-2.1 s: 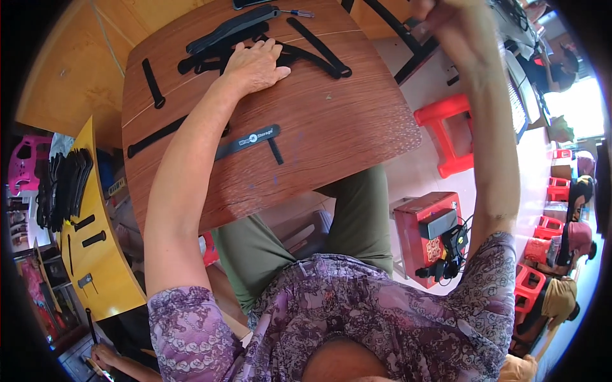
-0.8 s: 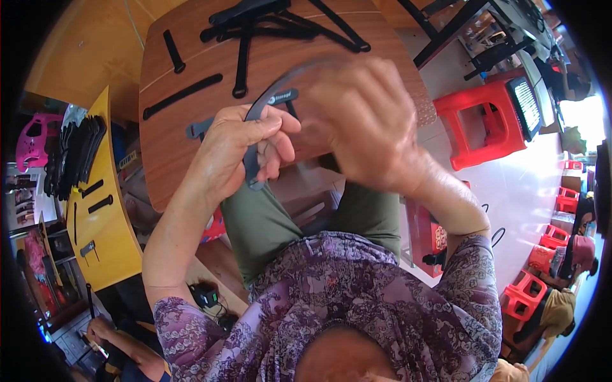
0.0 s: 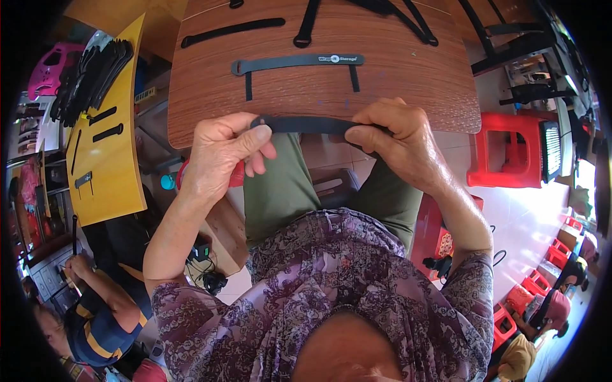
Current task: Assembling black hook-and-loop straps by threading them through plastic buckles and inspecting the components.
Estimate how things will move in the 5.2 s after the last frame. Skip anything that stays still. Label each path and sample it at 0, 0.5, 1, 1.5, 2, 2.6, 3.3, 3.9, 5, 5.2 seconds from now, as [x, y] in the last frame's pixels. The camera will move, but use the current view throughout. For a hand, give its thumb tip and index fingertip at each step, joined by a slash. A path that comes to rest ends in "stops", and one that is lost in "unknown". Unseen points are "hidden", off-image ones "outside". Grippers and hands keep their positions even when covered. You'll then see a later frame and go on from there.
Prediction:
gray-black hook-and-loop strap with Wrap-It Storage logo: [316, 124] [295, 97] [294, 83] [296, 81] [295, 75] stops
left hand: [270, 133]/[273, 135] [230, 98]/[234, 101] [230, 86]/[234, 88] [233, 83]/[234, 90] [230, 80]/[233, 85] [233, 76]/[237, 82] stops
right hand: [357, 135]/[359, 131] [362, 98]/[359, 98] [364, 80]/[361, 81] [365, 75]/[362, 77] [366, 72]/[364, 75] stops

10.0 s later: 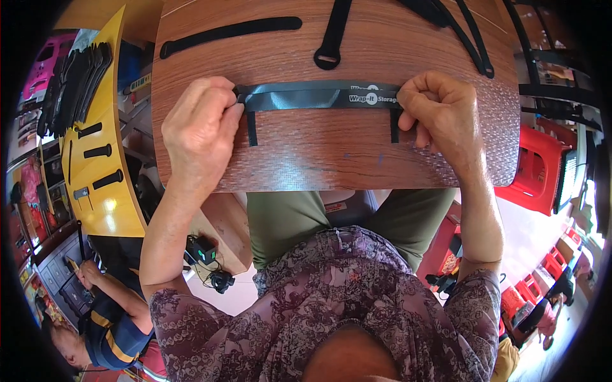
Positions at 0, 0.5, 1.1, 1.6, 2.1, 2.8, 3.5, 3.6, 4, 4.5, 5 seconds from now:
gray-black hook-and-loop strap with Wrap-It Storage logo: [318, 98] [318, 98] [314, 96] [316, 97] [316, 98] [319, 98] [316, 97] [316, 97] [321, 95] [312, 97] [331, 93]
left hand: [235, 105]/[229, 100] [234, 109]/[226, 97] [215, 95]/[221, 86] [219, 92]/[234, 80] [235, 115]/[230, 92] [244, 119]/[234, 93] [237, 116]/[229, 96] [239, 116]/[229, 96] [232, 117]/[228, 97] [210, 108]/[227, 96] [214, 104]/[229, 95]

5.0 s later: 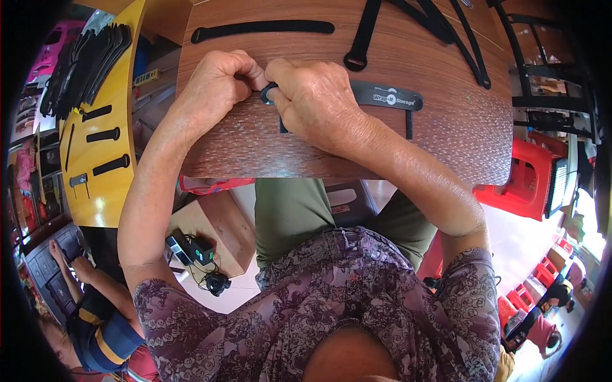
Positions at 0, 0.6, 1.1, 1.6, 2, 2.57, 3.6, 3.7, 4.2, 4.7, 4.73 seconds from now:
gray-black hook-and-loop strap with Wrap-It Storage logo: [354, 94] [346, 94] [348, 94] [349, 93] [363, 95] [362, 94] [341, 96] [343, 96] [339, 97] stops
left hand: [242, 93]/[258, 86] [249, 84]/[260, 74] [261, 89]/[262, 78] [265, 74]/[267, 79] [265, 71]/[260, 85] [265, 73]/[263, 87] [250, 84]/[256, 75] [241, 81]/[250, 71] [281, 89]/[275, 59] [278, 93]/[274, 55] [277, 93]/[274, 55]
right hand: [274, 88]/[277, 81] [285, 87]/[284, 89] [286, 79]/[284, 72] [290, 74]/[282, 70] [271, 101]/[287, 86] [284, 86]/[291, 85] [300, 60]/[298, 67] [299, 62]/[297, 69] [299, 65]/[296, 69] [339, 46]/[333, 51] [339, 46]/[333, 51]

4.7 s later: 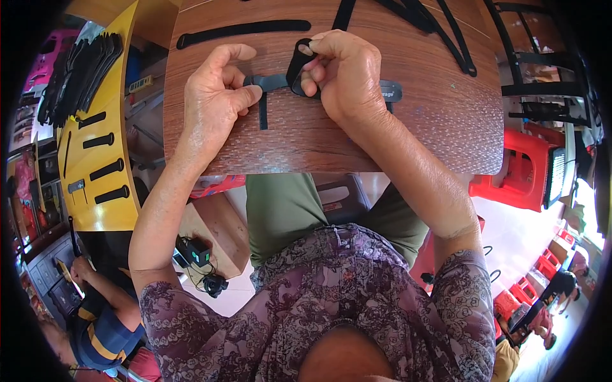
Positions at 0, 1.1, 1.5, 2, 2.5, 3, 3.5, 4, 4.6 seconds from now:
gray-black hook-and-loop strap with Wrap-It Storage logo: [316, 94] [316, 97] [313, 95] [311, 95] [308, 94] [310, 95] [311, 96] [319, 91] [433, 72]
left hand: [259, 91]/[254, 55] [248, 100]/[247, 74] [225, 85]/[222, 57] [290, 138]/[288, 108] [315, 160]/[297, 108] [318, 161]/[298, 107] [315, 160]/[296, 105] [316, 151]/[295, 96] [308, 148]/[294, 95]
right hand: [315, 41]/[310, 47] [319, 38]/[315, 45] [310, 43]/[302, 46] [302, 46]/[296, 49] [307, 46]/[300, 50] [305, 47]/[299, 51] [307, 49]/[301, 50] [334, 46]/[329, 49] [503, 64]/[500, 64]

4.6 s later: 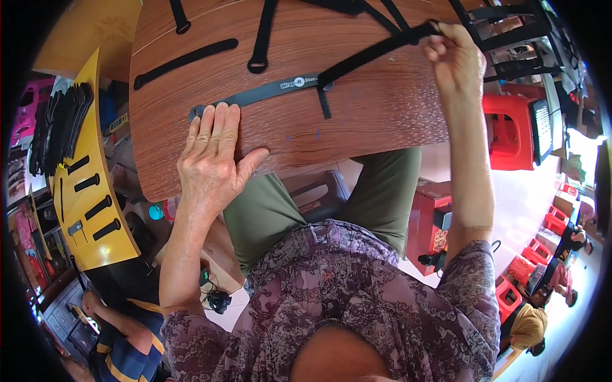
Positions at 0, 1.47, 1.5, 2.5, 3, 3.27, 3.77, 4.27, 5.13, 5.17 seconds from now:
gray-black hook-and-loop strap with Wrap-It Storage logo: [375, 52] [459, 94] [455, 102] [315, 195] [273, 141] [265, 122] [268, 110] [268, 109] [263, 100] [262, 101]
left hand: [261, 153]/[235, 108] [311, 152]/[309, 105] [329, 163]/[328, 117] [276, 207]/[280, 201] [208, 158]/[210, 153] [196, 140]/[200, 137] [203, 126]/[202, 115] [200, 129]/[198, 121] [198, 121]/[199, 115] [198, 121]/[199, 115]
right hand: [447, 23]/[444, 25] [481, 95]/[485, 93] [475, 105]/[479, 103] [368, 190]/[369, 173] [354, 124]/[351, 124] [344, 103]/[339, 105] [345, 90]/[342, 97] [343, 85]/[343, 95] [344, 78]/[346, 86] [343, 78]/[346, 85]

